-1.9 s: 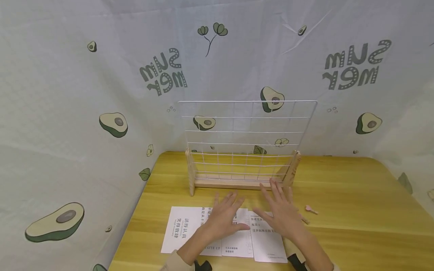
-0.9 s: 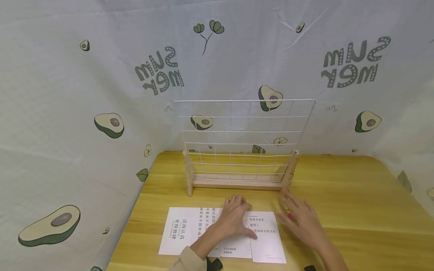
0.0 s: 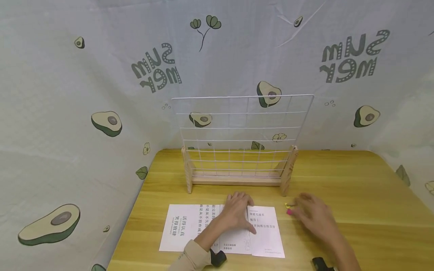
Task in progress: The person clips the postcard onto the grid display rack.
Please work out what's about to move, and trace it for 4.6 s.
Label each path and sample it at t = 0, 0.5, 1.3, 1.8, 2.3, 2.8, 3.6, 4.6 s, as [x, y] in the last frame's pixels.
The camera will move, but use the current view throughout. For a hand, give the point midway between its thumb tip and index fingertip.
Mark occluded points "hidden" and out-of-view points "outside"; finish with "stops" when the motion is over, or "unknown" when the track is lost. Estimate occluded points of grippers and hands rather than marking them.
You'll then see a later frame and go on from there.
white postcard with three lines of small text: [266, 232] [266, 231] [264, 223] [254, 208] [221, 171] [202, 142] [198, 128] [198, 125]
wooden clip with light pink heart: hidden [307, 202] [307, 201] [308, 198] [296, 196] [289, 196] [270, 184] [220, 113]
left hand: [263, 220] [264, 219] [261, 204] [251, 190] [219, 158] [199, 129] [192, 112] [191, 108]
right hand: [302, 206] [319, 203] [316, 202] [317, 198] [308, 197] [303, 198] [284, 185] [235, 112]

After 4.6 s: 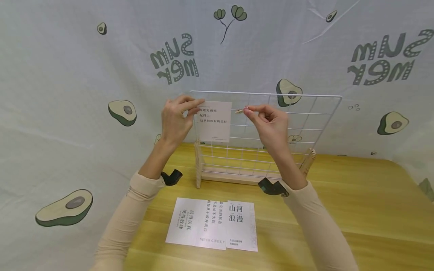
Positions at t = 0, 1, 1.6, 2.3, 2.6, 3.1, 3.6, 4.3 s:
left hand: [209, 103] [209, 101] [208, 101] [208, 101] [206, 101] [204, 110] [209, 147] [235, 197]
right hand: [255, 110] [243, 105] [243, 106] [242, 107] [242, 107] [256, 111] [281, 149] [301, 197]

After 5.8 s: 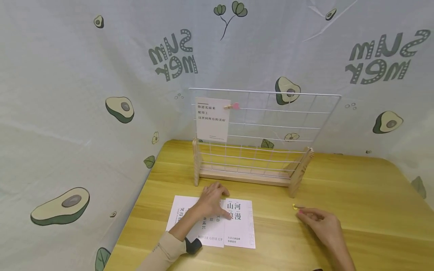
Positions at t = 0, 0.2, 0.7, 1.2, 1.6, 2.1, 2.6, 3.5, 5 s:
white postcard with four large characters: [239, 224] [239, 224] [240, 224] [241, 225] [241, 224] [243, 223] [244, 213] [245, 182] [275, 130]
wooden clip with magenta heart: hidden hidden [297, 215] [298, 214] [296, 213] [292, 214] [287, 214] [285, 213] [283, 213]
left hand: [239, 209] [239, 209] [239, 209] [242, 208] [243, 205] [245, 203] [244, 194] [244, 165] [276, 113]
right hand: [309, 215] [310, 216] [307, 216] [307, 214] [305, 213] [302, 214] [297, 214] stops

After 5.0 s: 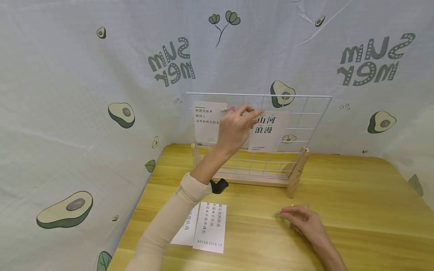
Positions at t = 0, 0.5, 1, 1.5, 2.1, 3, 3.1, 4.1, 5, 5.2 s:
white postcard with four large characters: [269, 131] [274, 130] [278, 126] stops
wooden clip with magenta heart: [281, 213] [281, 213] [296, 178] [317, 114] [308, 111] stops
left hand: [270, 115] [277, 111] [282, 108] [280, 107] [280, 105] [265, 126] [256, 138] [218, 201] [216, 210] [218, 204]
right hand: [293, 215] [293, 215] [308, 181] [331, 115] [320, 110] [330, 129] [326, 143] [318, 207] [315, 206] [315, 205]

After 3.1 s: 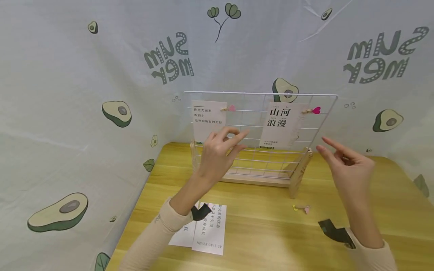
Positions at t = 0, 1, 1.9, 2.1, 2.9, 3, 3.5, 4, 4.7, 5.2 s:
white "Never Give Up" postcard: [210, 229] [210, 229] [213, 226] [214, 223] [218, 205] [218, 205] [221, 203] [224, 191] [223, 173] [225, 164]
wooden clip with pale peach heart: [305, 210] [305, 209] [304, 208] [303, 208] [305, 208] [306, 208] [303, 208] [302, 209] [296, 209] [294, 209]
left hand: [257, 140] [218, 203] [215, 212] [218, 205] [217, 191] [216, 191] [214, 189] [212, 184] [210, 178] [213, 173]
right hand: [331, 144] [321, 210] [318, 208] [318, 207] [321, 204] [322, 204] [314, 204] [314, 205] [308, 211] [306, 210]

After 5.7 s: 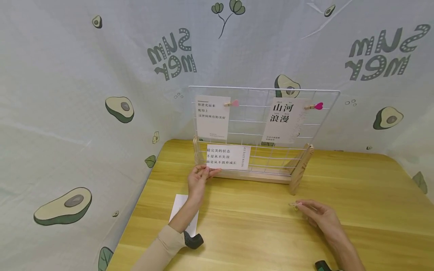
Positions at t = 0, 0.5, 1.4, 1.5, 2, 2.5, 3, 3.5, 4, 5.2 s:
wooden clip with pale peach heart: [295, 204] [276, 191] [249, 148] [249, 148] [246, 146] stops
left hand: [216, 167] [217, 166] [217, 166] [217, 165] [220, 163] [220, 162] [220, 161] [218, 160] [219, 161] [208, 194]
right hand: [306, 207] [287, 191] [260, 149] [260, 149] [255, 146] [254, 145] [253, 143] [253, 143] [253, 142] [307, 202]

